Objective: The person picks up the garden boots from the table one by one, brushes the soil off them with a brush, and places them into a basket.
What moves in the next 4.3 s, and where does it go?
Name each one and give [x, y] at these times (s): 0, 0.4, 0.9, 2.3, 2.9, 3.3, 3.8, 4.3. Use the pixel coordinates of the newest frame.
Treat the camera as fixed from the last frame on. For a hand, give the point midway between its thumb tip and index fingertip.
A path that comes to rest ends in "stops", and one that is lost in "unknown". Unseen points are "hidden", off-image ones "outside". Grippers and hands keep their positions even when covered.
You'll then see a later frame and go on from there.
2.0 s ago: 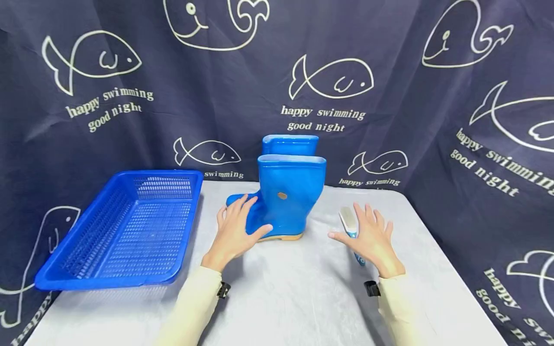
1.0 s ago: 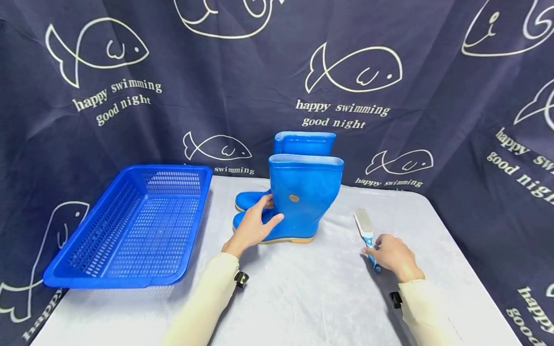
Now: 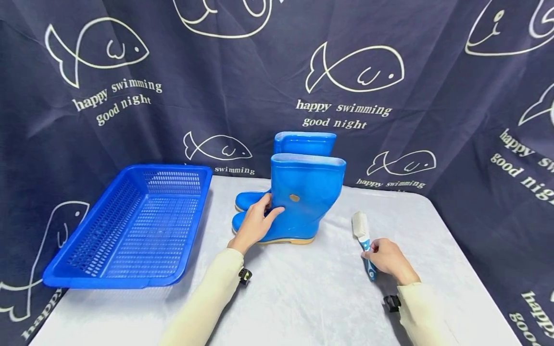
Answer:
blue rubber boot: [298, 204] [297, 202] [283, 224] [278, 239] [277, 238] [278, 238] [284, 234] [281, 217]
white brush with blue handle: [364, 242] [368, 235] [376, 224] [311, 221] [310, 217] [305, 229] [328, 236] [360, 241]
left hand: [286, 205] [285, 203] [272, 224] [267, 234] [265, 233] [267, 232] [268, 228] [260, 218]
right hand: [374, 256] [378, 251] [386, 239] [330, 222] [330, 220] [325, 228] [348, 239] [377, 243]

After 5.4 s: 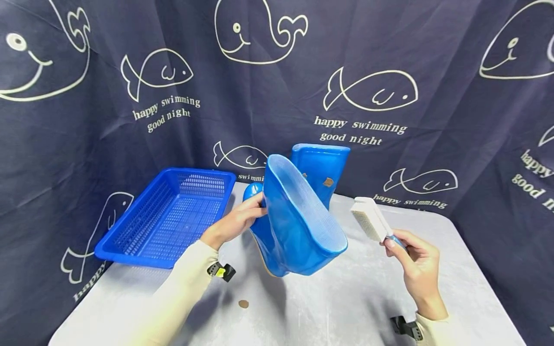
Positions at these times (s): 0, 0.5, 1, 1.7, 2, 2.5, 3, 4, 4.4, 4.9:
blue rubber boot: [293, 223] [251, 229] [273, 237] [295, 246] [295, 243] [295, 243] [288, 241] [288, 238] [285, 238] [280, 233]
white brush with blue handle: [381, 230] [378, 229] [375, 228] [372, 227] [373, 224] [370, 224] [369, 222] [340, 217] [310, 215] [293, 204]
right hand: [393, 239] [390, 238] [387, 237] [385, 235] [384, 233] [381, 232] [379, 230] [354, 223] [327, 220] [309, 208]

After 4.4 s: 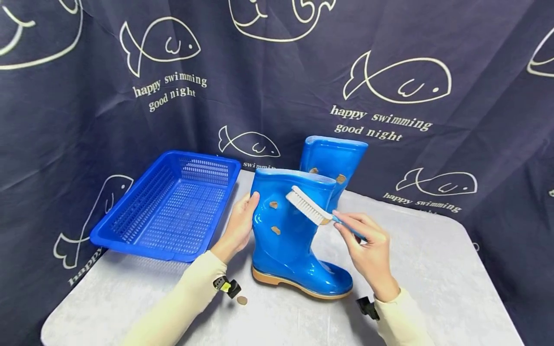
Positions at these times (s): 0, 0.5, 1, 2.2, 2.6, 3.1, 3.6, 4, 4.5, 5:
blue rubber boot: [293, 237] [288, 231] [287, 230] [285, 221] [286, 220] [286, 219] [285, 219] stops
white brush with blue handle: [324, 215] [304, 202] [301, 204] [296, 219] [299, 209] [298, 216] [295, 223] [295, 221] [294, 217] [300, 221]
left hand: [267, 194] [263, 191] [261, 188] [260, 177] stops
right hand: [342, 223] [322, 207] [319, 207] [316, 219] [317, 212] [316, 219] [315, 223] [314, 222] [313, 220] [318, 224]

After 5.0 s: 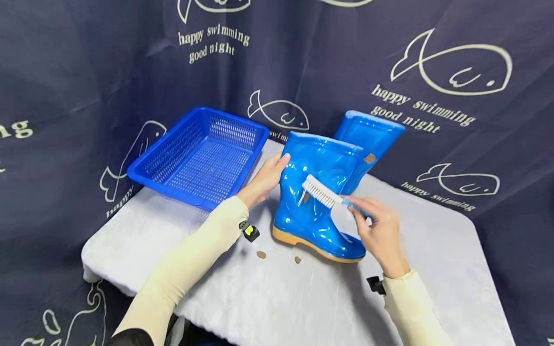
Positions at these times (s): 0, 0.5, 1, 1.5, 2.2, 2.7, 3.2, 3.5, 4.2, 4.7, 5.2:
blue rubber boot: [316, 199] [313, 200] [312, 200] [314, 199] [326, 159] [275, 108] [208, 103] [185, 111] [184, 134] [181, 140] [190, 142]
white brush with blue handle: [336, 199] [334, 207] [331, 208] [325, 227] [376, 225] [387, 221] [379, 221] [380, 221] [368, 221] [361, 223] [366, 223]
left hand: [297, 153] [295, 156] [296, 156] [298, 156] [308, 120] [235, 40] [171, 51] [161, 70] [162, 107] [160, 121] [173, 92]
right hand: [354, 204] [350, 215] [350, 218] [345, 232] [394, 237] [399, 235] [391, 234] [390, 235] [382, 234] stops

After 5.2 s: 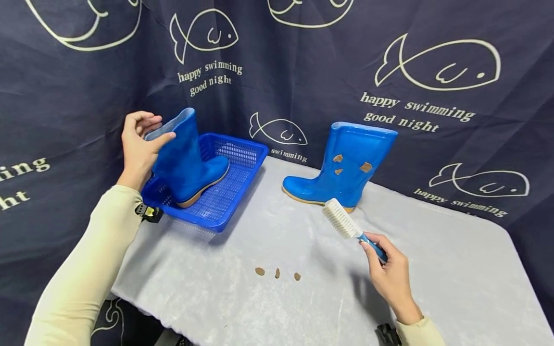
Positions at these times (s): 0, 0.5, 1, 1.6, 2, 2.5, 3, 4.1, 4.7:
blue rubber boot: [345, 168] [345, 168] [345, 168] [345, 168] [345, 168] [346, 165] [346, 164] [340, 177] [320, 207]
white brush with blue handle: [355, 230] [361, 224] [368, 213] [364, 210] [373, 209] [375, 209] [371, 210] [375, 213] [361, 204]
left hand: [167, 124] [202, 109] [257, 117] [310, 135] [325, 142] [336, 148] [340, 152] [331, 151] [314, 174]
right hand: [368, 241] [377, 236] [383, 225] [382, 219] [388, 219] [390, 219] [385, 221] [391, 225] [378, 216]

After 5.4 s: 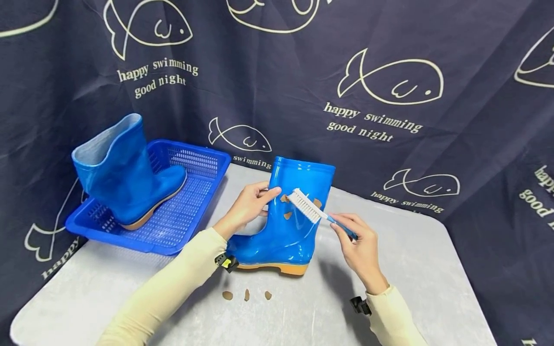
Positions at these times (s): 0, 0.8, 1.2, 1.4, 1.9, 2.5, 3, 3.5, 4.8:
white brush with blue handle: [321, 213] [326, 202] [321, 209] [322, 203] [324, 222] [321, 226] [318, 233] [348, 214] [359, 222]
right hand: [338, 220] [343, 210] [336, 215] [339, 210] [343, 227] [339, 231] [336, 237] [363, 223] [372, 233]

